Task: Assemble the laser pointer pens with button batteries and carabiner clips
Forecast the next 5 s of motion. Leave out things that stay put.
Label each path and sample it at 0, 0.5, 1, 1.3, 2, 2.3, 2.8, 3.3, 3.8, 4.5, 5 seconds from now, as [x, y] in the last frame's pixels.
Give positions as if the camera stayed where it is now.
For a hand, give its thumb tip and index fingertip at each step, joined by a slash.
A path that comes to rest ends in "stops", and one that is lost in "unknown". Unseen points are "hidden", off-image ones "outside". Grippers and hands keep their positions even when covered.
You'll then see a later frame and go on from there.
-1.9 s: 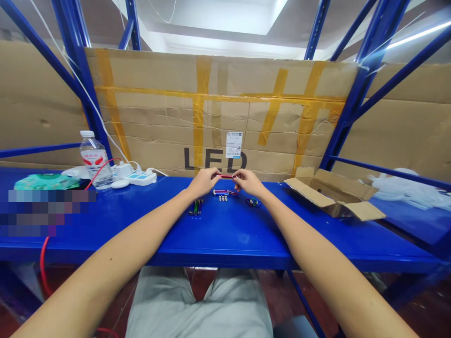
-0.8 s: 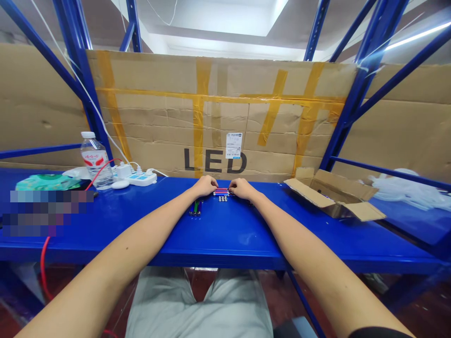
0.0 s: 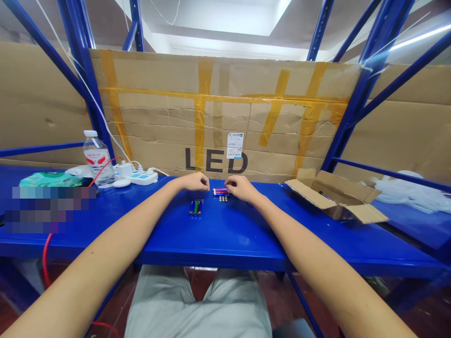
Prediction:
blue-purple laser pointer pen: [201, 206] [205, 201] [209, 197] [228, 187] stops
left hand: [207, 190]/[208, 192] [201, 201]/[202, 202] [206, 198]/[207, 199] [210, 203]/[210, 202] [217, 196]/[218, 197] [220, 199]/[220, 200] [214, 199]/[219, 200] [213, 197]/[214, 198] [224, 185]/[229, 184] [219, 198]/[216, 199] [211, 198]/[213, 200]
right hand: [228, 187]/[223, 188] [208, 207]/[196, 209] [216, 210]/[213, 209] [229, 191]/[225, 186] [232, 189]/[232, 189] [232, 190]/[232, 191] [232, 191]/[231, 192] [231, 193]/[229, 193] [230, 190]/[230, 190] [233, 192]/[227, 190] [232, 192]/[225, 191]

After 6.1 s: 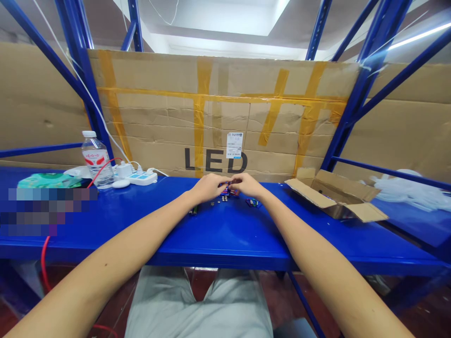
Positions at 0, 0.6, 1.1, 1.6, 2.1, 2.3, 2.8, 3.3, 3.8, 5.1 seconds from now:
left hand: [227, 185]/[233, 182] [218, 203]/[218, 203] [219, 195]/[219, 197] [224, 181]/[231, 181] [210, 204]/[210, 204] [213, 200]/[213, 200] [221, 183]/[222, 185] stops

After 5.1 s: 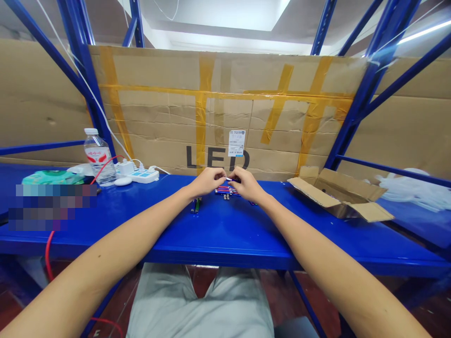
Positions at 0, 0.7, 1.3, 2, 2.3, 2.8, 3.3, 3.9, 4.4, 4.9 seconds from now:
left hand: [225, 180]/[225, 182] [226, 183]/[227, 185] [226, 181]/[226, 184] [227, 178]/[227, 181] [227, 176]/[227, 179] [229, 181]/[229, 183] [232, 183]/[230, 185] [232, 182]/[235, 177] [232, 196]/[236, 177] [233, 189]/[230, 169]
right hand: [231, 181]/[232, 182] [232, 182]/[230, 187] [231, 183]/[231, 182] [232, 178]/[229, 179] [230, 176]/[228, 180] [231, 181]/[236, 190] [232, 182]/[234, 190] [231, 177]/[233, 183] [229, 176]/[228, 180] [243, 190]/[246, 189]

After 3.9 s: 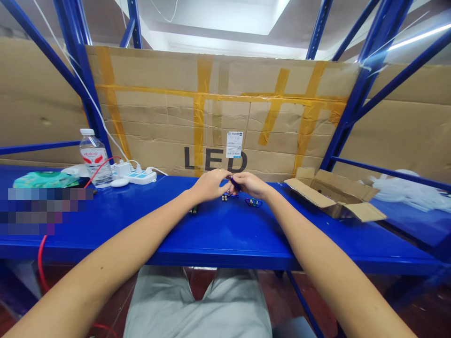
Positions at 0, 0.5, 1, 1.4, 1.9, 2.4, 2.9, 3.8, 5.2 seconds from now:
blue-purple laser pointer pen: [233, 182] [229, 185] [226, 178] [225, 177] [227, 178] [228, 178] [227, 176] [224, 173] [225, 179]
pen end cap with carabiner clip: hidden hidden hidden hidden hidden [241, 201] [237, 190] [232, 186] [234, 185]
left hand: [230, 184]/[233, 178] [230, 197]/[234, 178] [231, 190]/[228, 171] [232, 189]/[228, 170] [232, 190]/[229, 170] [232, 191]/[229, 171] [234, 190]/[229, 170] [230, 184]/[227, 164] [228, 181]/[227, 184]
right hand: [229, 178]/[231, 185] [227, 177]/[226, 181] [240, 191]/[244, 191] [243, 203]/[246, 199] [243, 204]/[244, 201] [241, 207]/[244, 202] [231, 186]/[237, 190] [228, 181]/[230, 185] [228, 181]/[234, 181]

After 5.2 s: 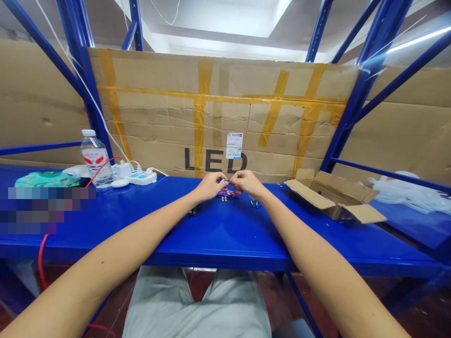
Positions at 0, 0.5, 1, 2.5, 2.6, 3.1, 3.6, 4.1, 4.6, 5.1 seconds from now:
left hand: [227, 182]/[227, 185] [228, 187]/[229, 175] [228, 187]/[230, 181] [227, 170]/[229, 171] [215, 157]/[224, 166] [200, 153]/[216, 161] [205, 155]/[219, 166] stops
right hand: [228, 182]/[233, 182] [231, 180]/[229, 184] [229, 181]/[227, 183] [227, 181]/[224, 184] [227, 181]/[224, 183] [229, 183]/[228, 183] [226, 184]/[224, 184] stops

